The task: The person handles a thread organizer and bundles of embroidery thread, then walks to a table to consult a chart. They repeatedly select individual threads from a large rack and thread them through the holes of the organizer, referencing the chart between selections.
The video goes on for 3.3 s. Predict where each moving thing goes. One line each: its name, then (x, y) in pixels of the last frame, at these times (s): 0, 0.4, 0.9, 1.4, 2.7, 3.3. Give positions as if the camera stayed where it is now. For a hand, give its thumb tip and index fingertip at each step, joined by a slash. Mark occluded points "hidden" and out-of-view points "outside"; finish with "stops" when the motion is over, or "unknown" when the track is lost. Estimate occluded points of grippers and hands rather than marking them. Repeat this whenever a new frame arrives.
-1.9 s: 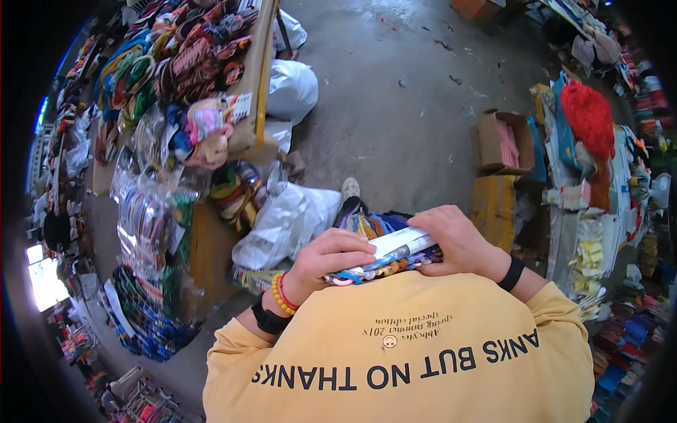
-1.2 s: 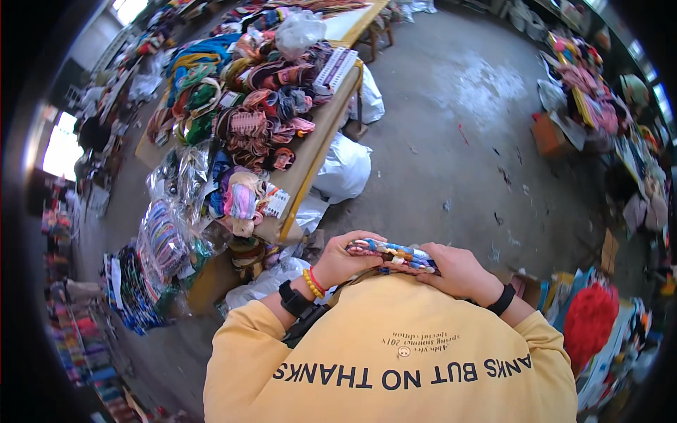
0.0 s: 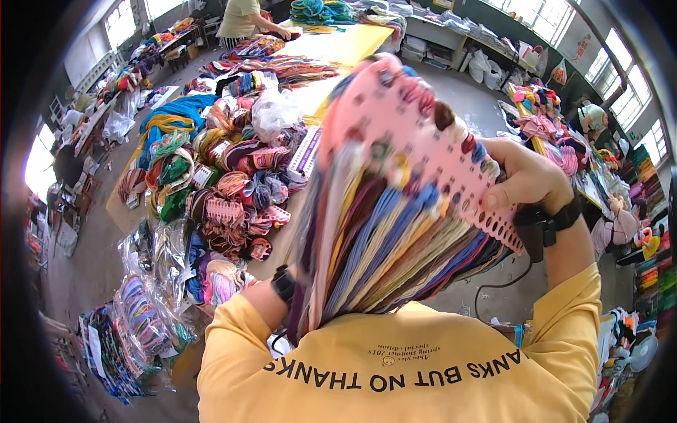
pink thread organizer with multicolored threads: (402, 185) (370, 194) (323, 177) (362, 150) (377, 153) (364, 177)
left hand: (358, 260)/(364, 229) (348, 315)/(372, 279) (341, 267)/(336, 239) (379, 267)/(381, 251) (393, 216)/(378, 202) (385, 277)/(381, 264)
right hand: (487, 220)/(446, 170) (416, 186)/(395, 167) (358, 164)/(341, 146) (396, 127)/(368, 123) (385, 131)/(374, 136) (375, 153)/(363, 158)

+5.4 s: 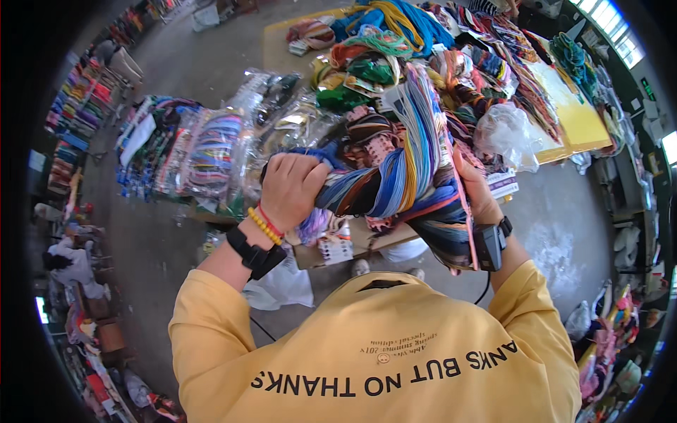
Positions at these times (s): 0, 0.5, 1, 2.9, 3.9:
pink thread organizer with multicolored threads: (418, 174) (442, 122) (489, 158) (435, 187) (396, 207)
left hand: (318, 183)/(326, 170) (385, 234)/(396, 196) (395, 276)/(426, 223) (357, 188)/(364, 178) (392, 276)/(400, 244)
right hand: (454, 151)/(426, 153) (486, 89)/(461, 92) (537, 123)/(515, 125) (464, 173)/(441, 175) (418, 218)/(425, 213)

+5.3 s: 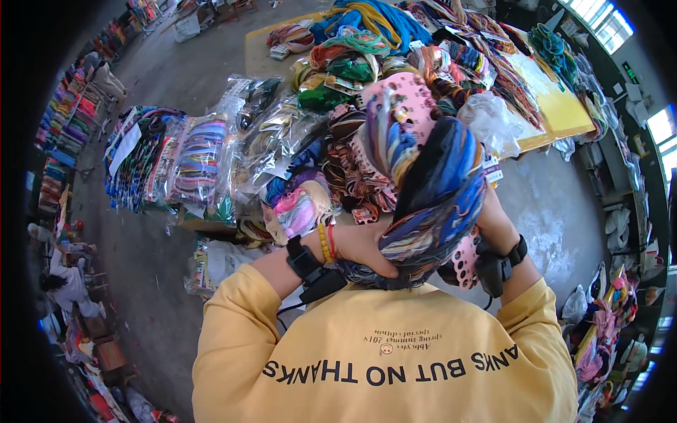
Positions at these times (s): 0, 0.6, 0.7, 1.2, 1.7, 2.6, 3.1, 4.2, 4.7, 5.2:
pink thread organizer with multicolored threads: (425, 185) (470, 145) (479, 157) (499, 188) (477, 195) (399, 259) (406, 220) (362, 223) (349, 215) (345, 211)
left hand: (393, 279)/(418, 237) (369, 134)/(380, 101) (415, 143)/(423, 92) (456, 225)/(456, 163) (422, 207)/(466, 155) (347, 302)/(395, 261) (366, 232)/(375, 191) (327, 224)/(359, 212) (290, 204)/(329, 192) (324, 242)/(338, 213)
right hand: (452, 186)/(450, 171) (464, 168)/(453, 156) (462, 165)/(451, 154) (475, 155)/(463, 143) (479, 162)/(466, 148) (401, 221)/(375, 211) (402, 219)/(378, 212) (372, 216)/(347, 215) (366, 213)/(341, 214) (363, 214)/(336, 216)

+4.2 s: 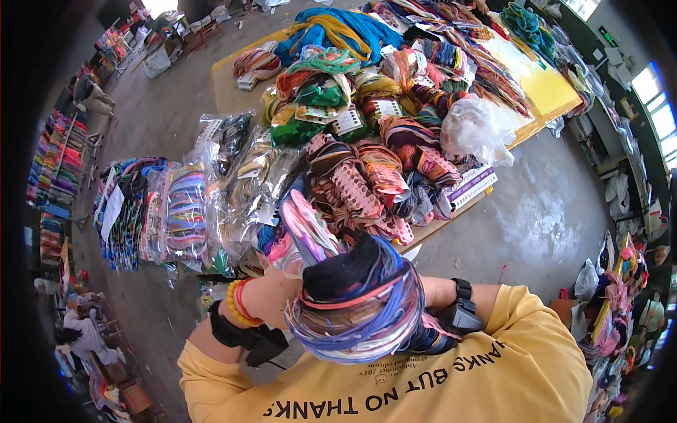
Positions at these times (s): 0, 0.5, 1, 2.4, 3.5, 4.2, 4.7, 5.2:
pink thread organizer with multicolored threads: (354, 288) (340, 279) (336, 270) (356, 176) hidden hidden hidden hidden
left hand: (318, 298)/(349, 280) (279, 280)/(316, 257) (321, 303)/(329, 272) (368, 212)/(364, 192) (567, 184)/(565, 185) (552, 155)/(550, 152) (628, 182)/(628, 183) (593, 158)/(592, 156)
right hand: (364, 277)/(338, 277) (357, 275)/(332, 276) (354, 275)/(328, 278) (486, 310)/(485, 314) (565, 301)/(560, 303) (611, 220)/(608, 222) (612, 232)/(610, 234) (626, 222)/(624, 224)

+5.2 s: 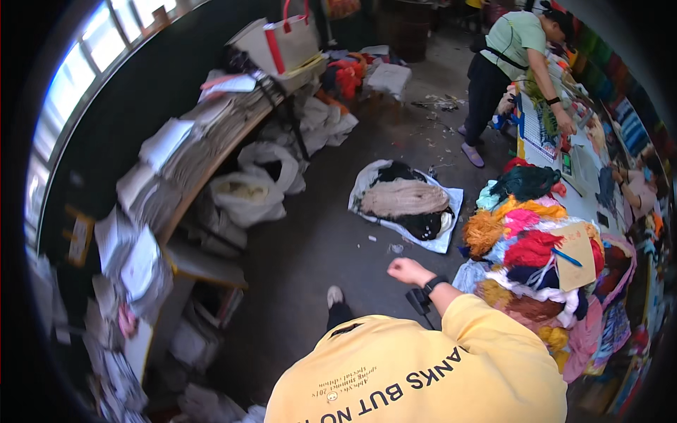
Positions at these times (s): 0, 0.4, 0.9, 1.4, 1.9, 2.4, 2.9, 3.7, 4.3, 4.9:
left hand: (285, 412)/(284, 415) (258, 159)/(259, 160) (300, 143)/(301, 147) (375, 77)/(377, 79) (351, 93)/(348, 95) (435, 61)/(434, 64) (450, 48)/(450, 50) (448, 31)/(447, 32) (447, 36)/(445, 35) (486, 30)/(486, 31)
right hand: (389, 273)/(391, 271) (433, 251)/(431, 260) (411, 157)/(413, 162) (433, 132)/(432, 138) (454, 121)/(454, 127) (439, 115)/(437, 121) (457, 93)/(457, 96) (490, 57)/(491, 60) (493, 40)/(494, 42) (505, 42)/(504, 44)

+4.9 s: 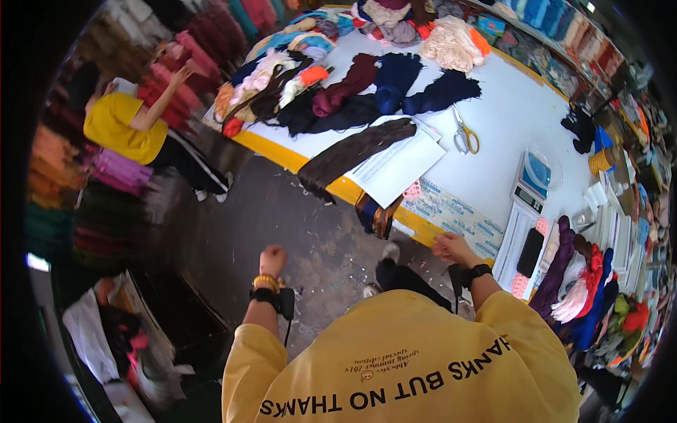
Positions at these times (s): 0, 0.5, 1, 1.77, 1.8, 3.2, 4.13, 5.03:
dark brown thread skein: (352, 152) (352, 152) (366, 143) (309, 138) (306, 139) (324, 150) (330, 159) (328, 153)
left hand: (284, 253)/(285, 252) (345, 189)/(346, 188) (370, 162)/(373, 166) (295, 89)/(303, 93) (289, 83)/(300, 85) (351, 152)/(348, 154) (343, 161)/(341, 164) (343, 155)/(347, 152)
right hand: (437, 238)/(435, 242) (422, 149)/(423, 157) (419, 138)/(428, 139) (420, 185)/(428, 185) (427, 188)/(435, 191) (437, 194)/(433, 199) (347, 113)/(329, 92) (398, 221)/(400, 232)

